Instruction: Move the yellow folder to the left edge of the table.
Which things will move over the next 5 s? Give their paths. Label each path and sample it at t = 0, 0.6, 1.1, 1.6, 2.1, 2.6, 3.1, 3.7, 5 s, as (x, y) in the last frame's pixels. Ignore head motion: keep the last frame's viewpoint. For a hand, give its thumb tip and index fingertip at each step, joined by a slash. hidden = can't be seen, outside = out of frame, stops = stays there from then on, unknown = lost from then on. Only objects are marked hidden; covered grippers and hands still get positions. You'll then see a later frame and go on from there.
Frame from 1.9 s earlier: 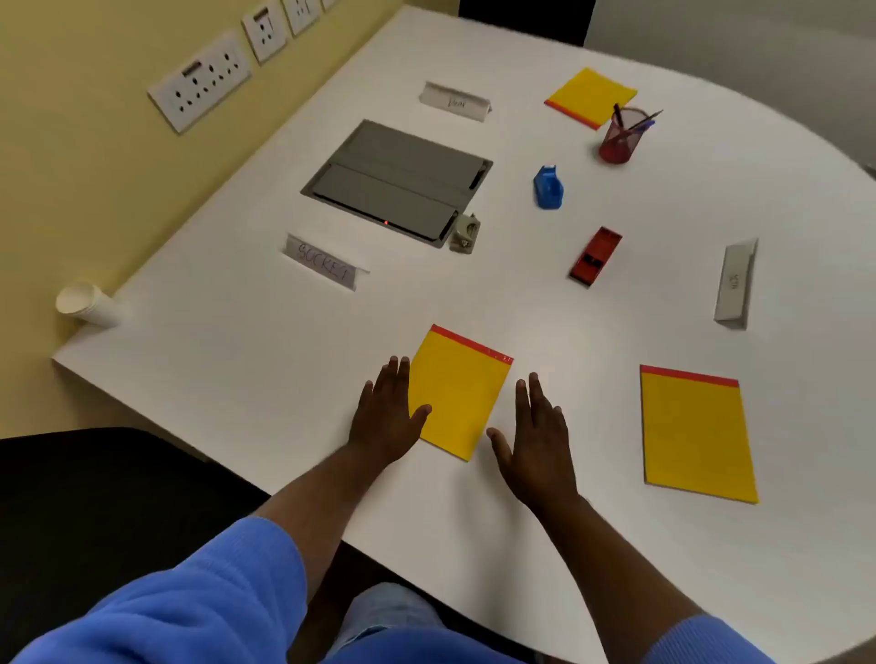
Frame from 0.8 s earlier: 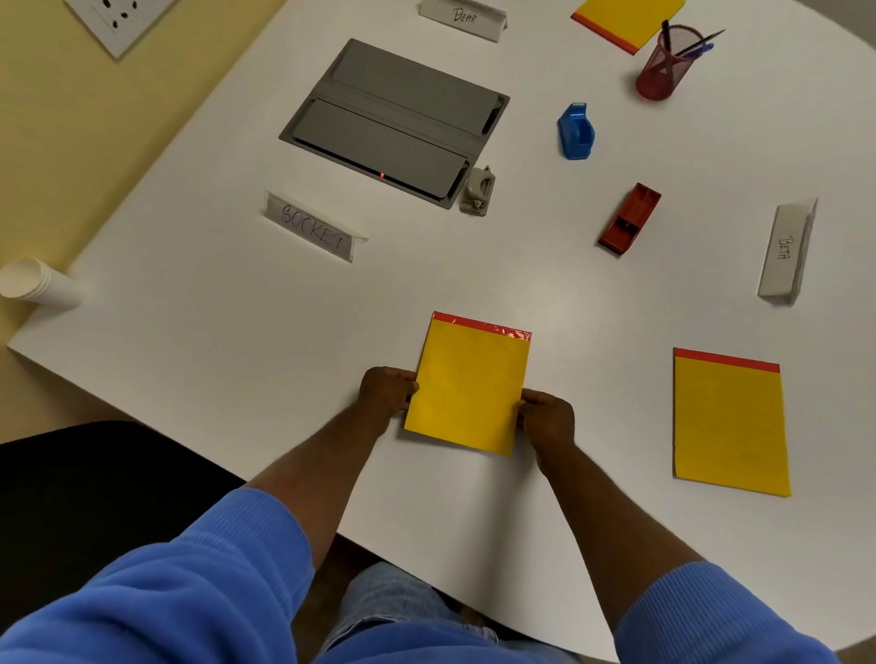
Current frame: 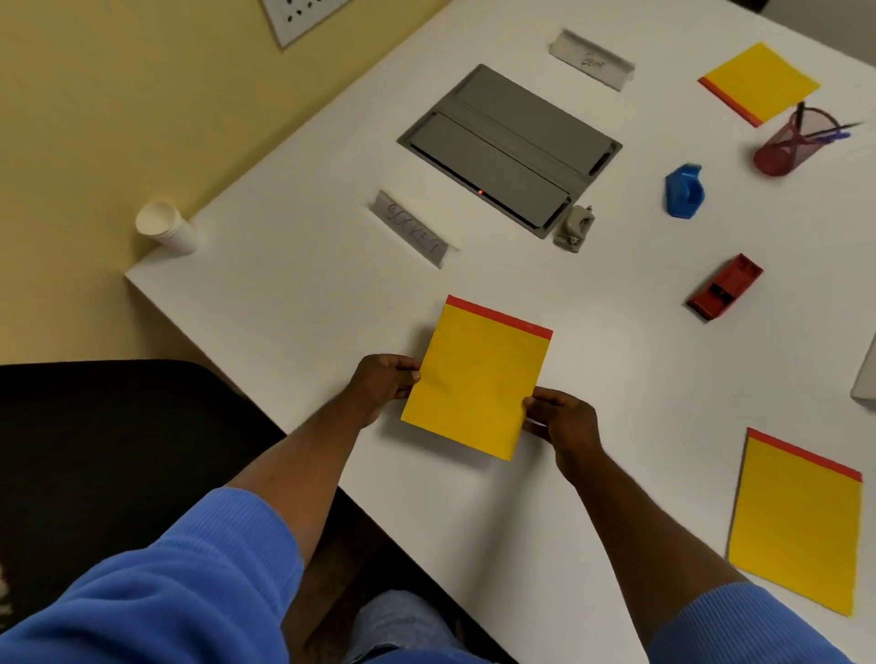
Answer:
yellow folder with red strip: (479, 375) (412, 245) (351, 164) (315, 171) stops
left hand: (413, 376)/(415, 367) (312, 258)/(284, 238) (327, 227)/(291, 217) (325, 228)/(287, 216) (324, 221)/(280, 220) (328, 231)/(280, 222) (391, 301)/(338, 265) (563, 440)/(498, 361) (790, 556)/(755, 473)
right hand: (526, 402)/(524, 391) (443, 266)/(444, 256) (370, 182)/(370, 173) (328, 182)/(319, 175) (331, 192)/(342, 177) (340, 228)/(360, 197) (416, 293)/(446, 244) (586, 434)/(632, 376) (828, 561)/outside

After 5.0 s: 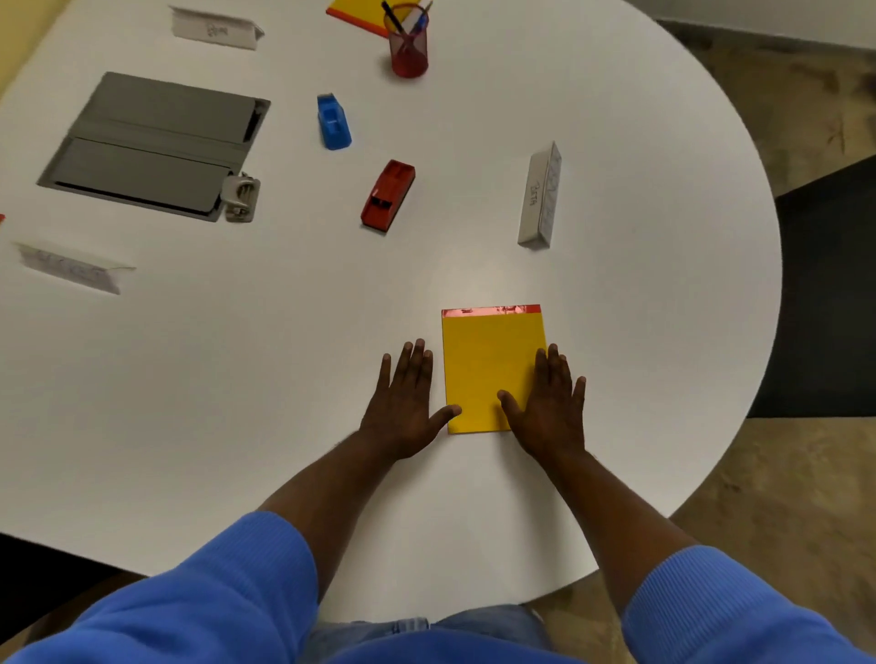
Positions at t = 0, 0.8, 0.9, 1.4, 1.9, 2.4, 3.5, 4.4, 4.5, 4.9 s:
yellow folder with red strip: (494, 368) (491, 367) (490, 370) (481, 384) (445, 393) (351, 388) (50, 344) outside outside outside
left hand: (458, 406)/(427, 349) (461, 353)/(425, 336) (450, 353)/(424, 341) (439, 370)/(432, 366) (397, 384)/(397, 373) (289, 386)/(289, 365) outside outside stops
right hand: (505, 393)/(546, 352) (537, 375)/(553, 345) (537, 377)/(552, 346) (531, 388)/(540, 357) (506, 389)/(503, 371) (414, 384)/(409, 373) (115, 328)/(103, 319) outside outside outside

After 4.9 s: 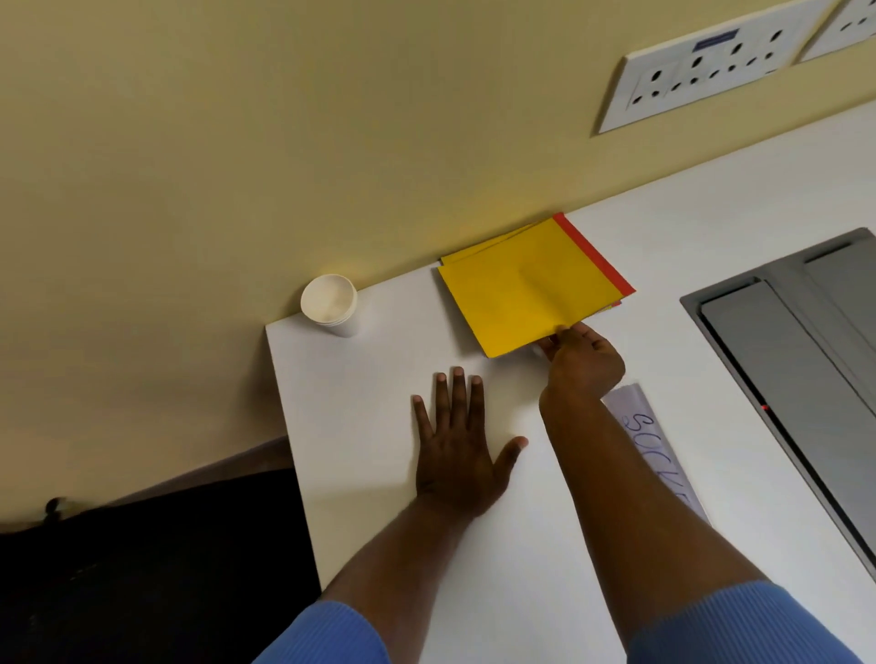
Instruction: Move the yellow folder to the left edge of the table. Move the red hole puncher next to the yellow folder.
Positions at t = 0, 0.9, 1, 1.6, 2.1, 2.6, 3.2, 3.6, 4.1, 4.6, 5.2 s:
left hand: (517, 435)/(471, 379) (524, 442)/(471, 381) (527, 447)/(471, 382) (551, 577)/(491, 450) outside outside unknown
right hand: (562, 341)/(564, 328) (560, 338)/(564, 336) (551, 354)/(564, 348) (595, 582)/(635, 531) outside outside unknown

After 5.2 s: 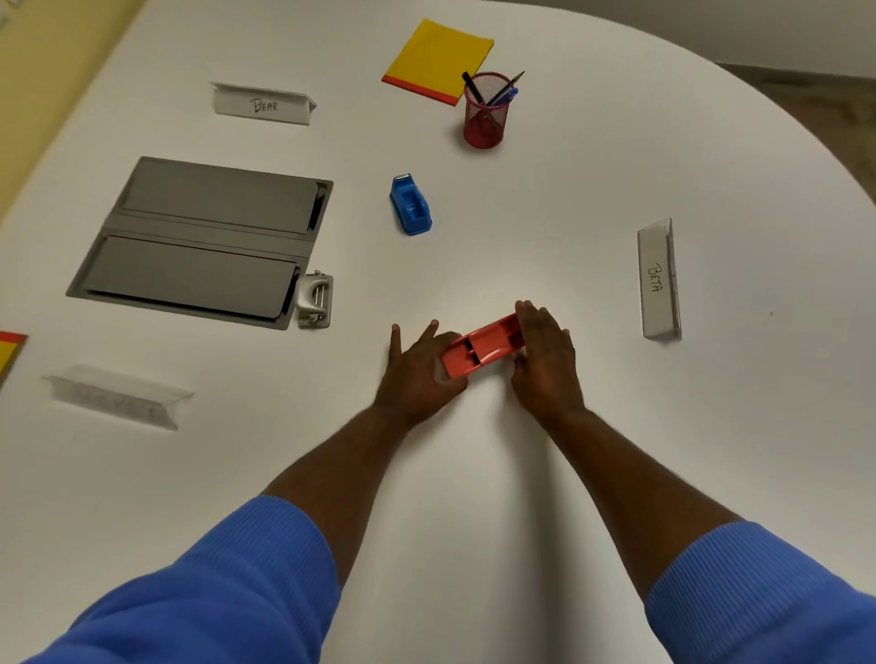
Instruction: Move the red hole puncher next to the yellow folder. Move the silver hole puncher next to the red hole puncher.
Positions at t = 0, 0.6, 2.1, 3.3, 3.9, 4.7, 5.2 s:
red hole puncher: (482, 345) (428, 461) (89, 373) outside stops
left hand: (464, 374)/(456, 335) (393, 516)/(377, 455) (7, 440)/outside (58, 420)/(12, 408) (47, 422)/(10, 411) (104, 459)/(37, 424) (216, 469)/(158, 408)
right hand: (527, 359)/(525, 305) (473, 484)/(466, 428) (106, 397)/(108, 358) outside/(2, 301) outside/(14, 297) (146, 426)/(179, 340) (237, 444)/(278, 357)

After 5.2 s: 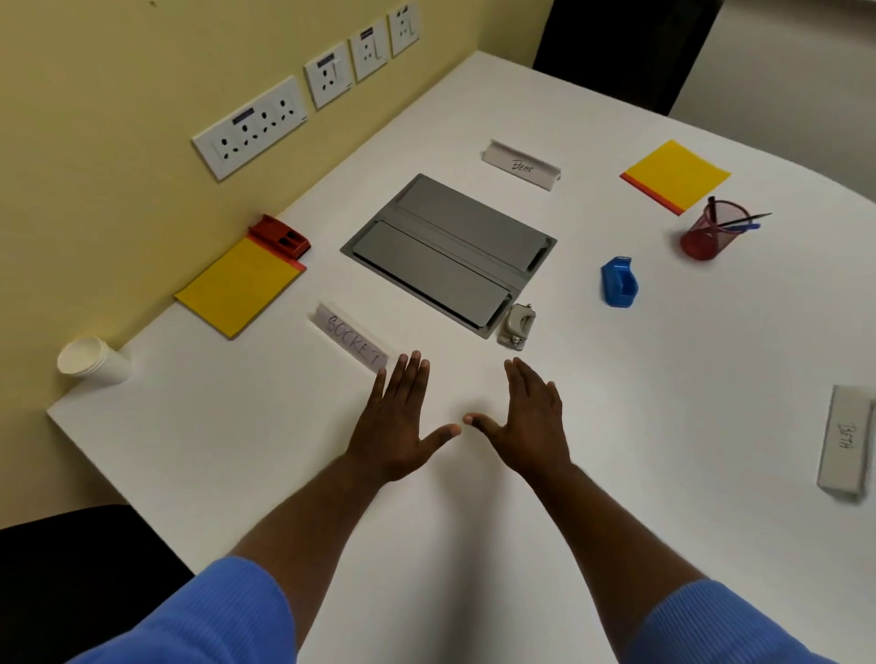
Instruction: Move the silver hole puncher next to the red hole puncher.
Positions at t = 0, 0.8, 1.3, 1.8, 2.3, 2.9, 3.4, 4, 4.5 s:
silver hole puncher: (516, 326) (516, 326) (520, 322) (522, 356) (518, 363) (473, 368) (389, 381) (354, 287) (329, 258)
left hand: (454, 424)/(421, 361) (515, 349)/(493, 318) (523, 333)/(507, 321) (523, 367)/(514, 337) (512, 375)/(506, 347) (464, 392)/(449, 355) (382, 404)/(361, 366) (298, 342)/(268, 319) (314, 346)/(284, 318)
right hand: (466, 413)/(511, 361) (514, 379)/(553, 348) (518, 374)/(556, 339) (539, 368)/(536, 333) (534, 373)/(531, 342) (487, 392)/(480, 341) (400, 405)/(395, 356) (356, 306)/(363, 270) (338, 270)/(332, 239)

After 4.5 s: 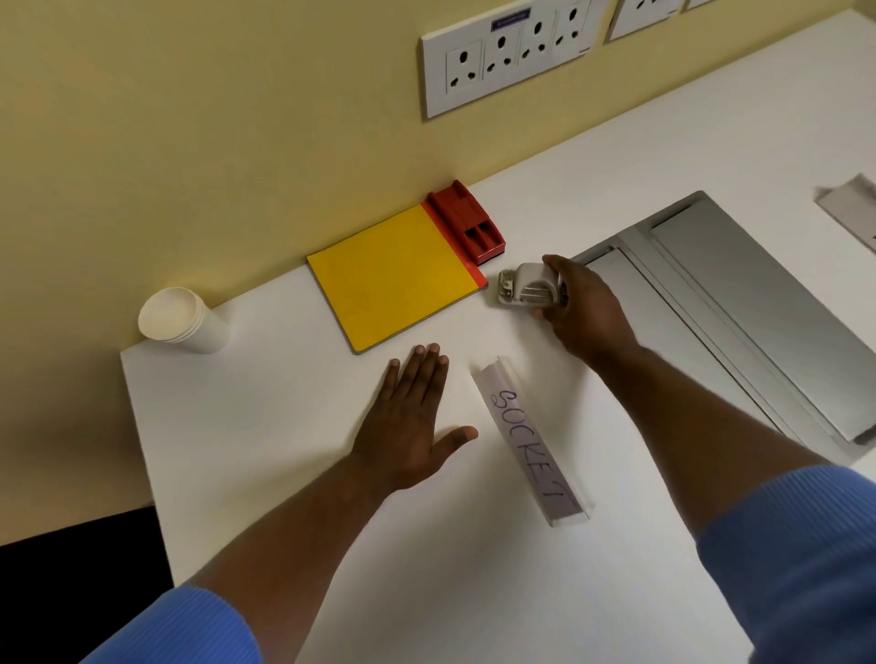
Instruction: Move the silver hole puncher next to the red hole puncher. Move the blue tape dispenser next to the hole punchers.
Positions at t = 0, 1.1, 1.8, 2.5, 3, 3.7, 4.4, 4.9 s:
silver hole puncher: (530, 286) (516, 264) stops
left hand: (468, 426)/(437, 357) (474, 432)/(440, 353) (538, 591)/(490, 436) outside outside outside outside outside
right hand: (536, 311)/(547, 260) (550, 332)/(564, 280) (672, 552)/(736, 464) outside outside outside outside outside

